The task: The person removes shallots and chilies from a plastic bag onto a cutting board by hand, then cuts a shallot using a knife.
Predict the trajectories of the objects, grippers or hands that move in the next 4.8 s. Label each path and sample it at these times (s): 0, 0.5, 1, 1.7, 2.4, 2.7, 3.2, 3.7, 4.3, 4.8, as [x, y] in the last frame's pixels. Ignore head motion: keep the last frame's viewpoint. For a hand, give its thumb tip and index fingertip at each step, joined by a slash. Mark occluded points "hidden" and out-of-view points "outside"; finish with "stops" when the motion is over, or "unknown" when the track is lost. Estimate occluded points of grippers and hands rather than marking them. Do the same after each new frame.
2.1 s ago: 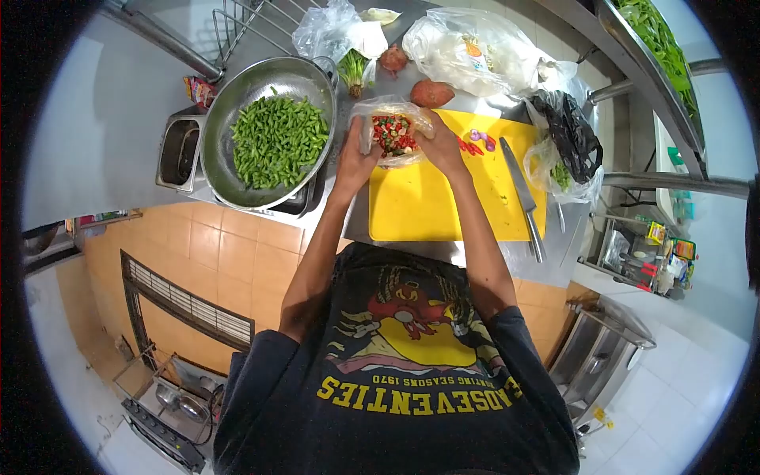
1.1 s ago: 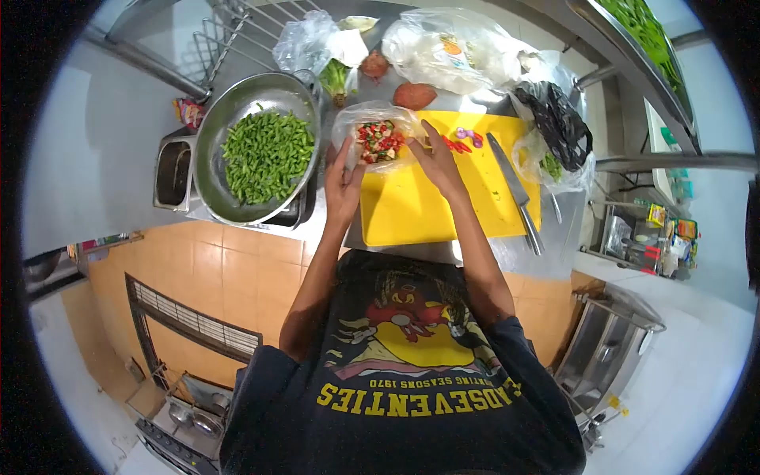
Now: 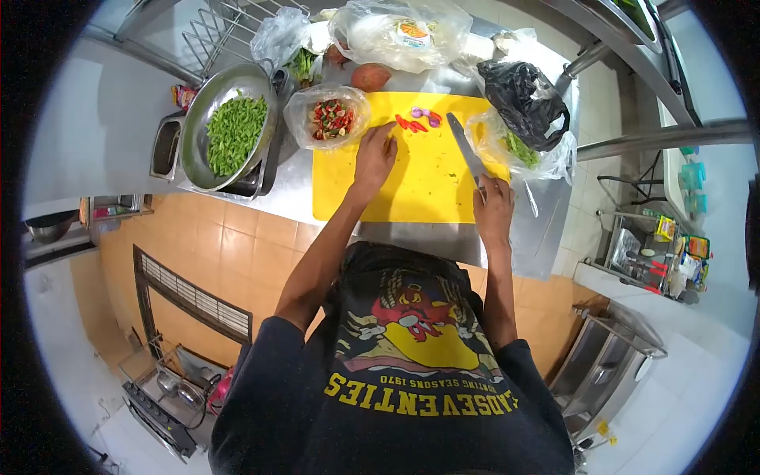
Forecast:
large steel kitchen knife: [474, 165] [476, 167] [461, 177] [430, 181] [429, 185] [430, 185] [429, 184] [427, 181] stops
red chili: [401, 121] [402, 125] [397, 147] [400, 147] stops
left hand: [393, 139]/[394, 124] [399, 128]/[400, 117] [396, 148]/[394, 143] [402, 148]/[399, 144] stops
right hand: [477, 193]/[481, 174] [482, 201]/[487, 175] [466, 200]/[470, 177] [440, 201]/[440, 180] [434, 207]/[436, 181] [433, 203]/[437, 177] [436, 204]/[438, 180] [430, 200]/[434, 178] [425, 196]/[429, 175] [428, 202]/[431, 180]

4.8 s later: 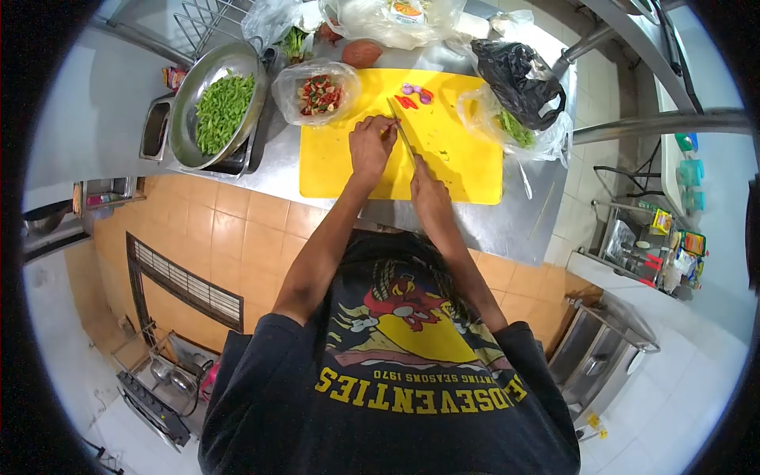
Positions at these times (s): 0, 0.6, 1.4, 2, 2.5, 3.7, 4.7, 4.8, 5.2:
large steel kitchen knife: [412, 154] [421, 169] [415, 168] [406, 151] [408, 157] [415, 178] [433, 170] [435, 170] [441, 166]
right hand: [418, 180]/[421, 157] [424, 189]/[426, 168] [420, 188]/[423, 165] [410, 173]/[413, 150] [411, 176]/[415, 154] [416, 192]/[419, 172] [439, 187]/[439, 172] [440, 186]/[439, 173] [447, 181]/[447, 171]

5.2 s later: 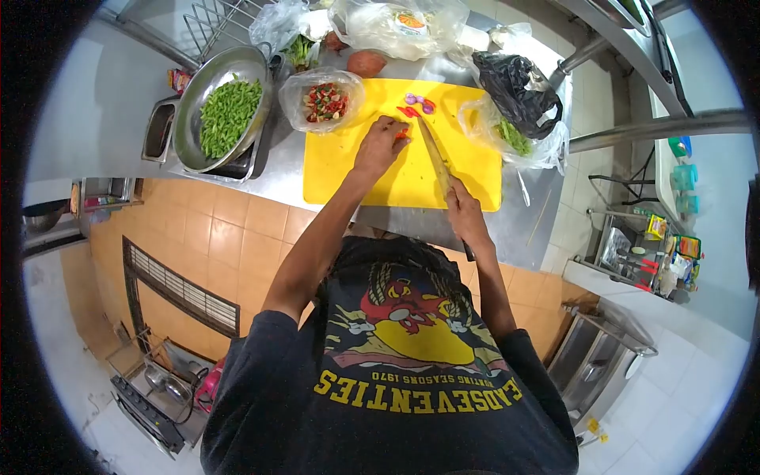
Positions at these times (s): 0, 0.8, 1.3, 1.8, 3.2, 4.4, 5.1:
large steel kitchen knife: [443, 175] [447, 176] [448, 176] [447, 176] [427, 176] [416, 159] [421, 168]
red chili: [401, 134] [346, 111] hidden hidden hidden hidden hidden
red chili: [405, 112] [405, 112] [405, 112] [405, 112] [397, 130] stops
left hand: [407, 138]/[405, 124] [356, 109]/[352, 105] [329, 98]/[329, 92] [399, 114]/[397, 107] [398, 130]/[398, 124] [399, 132]/[398, 127] [394, 133]/[393, 128]
right hand: [449, 189]/[448, 179] [454, 190]/[451, 180] [454, 191]/[453, 182] [453, 191]/[452, 182] [432, 192]/[434, 174] [420, 176]/[424, 156] [426, 184]/[427, 168]

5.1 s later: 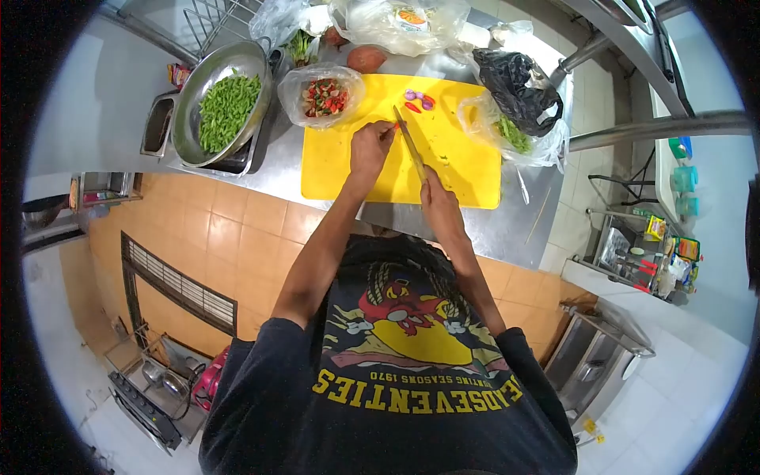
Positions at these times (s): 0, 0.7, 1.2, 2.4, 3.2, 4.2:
right hand: [424, 180]/[425, 164] [420, 190]/[426, 187] [420, 190]/[424, 188] [416, 189]/[422, 186] [415, 191]/[420, 188] [433, 183]/[435, 187]

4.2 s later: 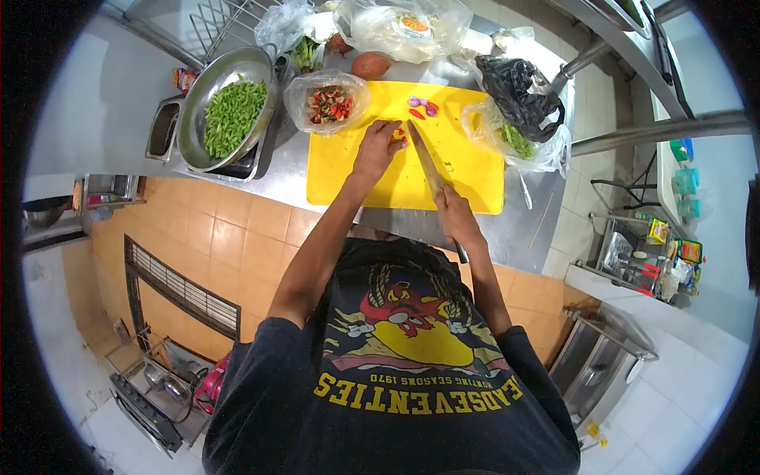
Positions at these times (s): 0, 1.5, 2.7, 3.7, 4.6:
large steel kitchen knife: [435, 179] [445, 181] [441, 180] [450, 183] [427, 177]
red chili: [400, 138] [334, 99] hidden hidden hidden
red chili: [417, 114] [417, 114] [417, 114] [415, 119] [400, 130]
left hand: [404, 140]/[398, 121] [334, 99]/[334, 90] [324, 101]/[325, 89] [413, 119]/[415, 110] [397, 133]/[395, 128]
right hand: [437, 189]/[439, 193] [450, 192]/[449, 199] [447, 192]/[448, 201] [455, 194]/[454, 203] [430, 189]/[435, 189]

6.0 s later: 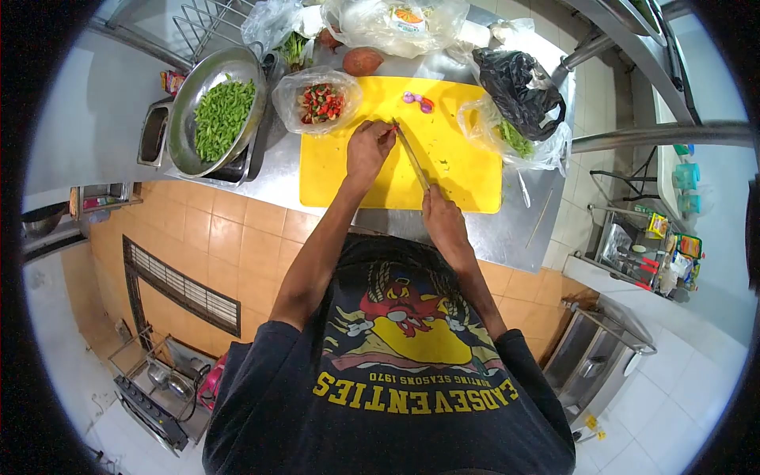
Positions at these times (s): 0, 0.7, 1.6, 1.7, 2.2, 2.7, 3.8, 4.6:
large steel kitchen knife: [423, 179] [415, 166] [417, 178] [417, 178] [417, 178] [408, 163] [428, 169] [439, 173]
right hand: [425, 192]/[430, 190] [417, 180]/[423, 179] [420, 192]/[426, 193] [420, 192]/[426, 191] [421, 193]/[426, 194] [414, 178]/[417, 177] [431, 177]/[432, 182] [445, 184]/[443, 191]

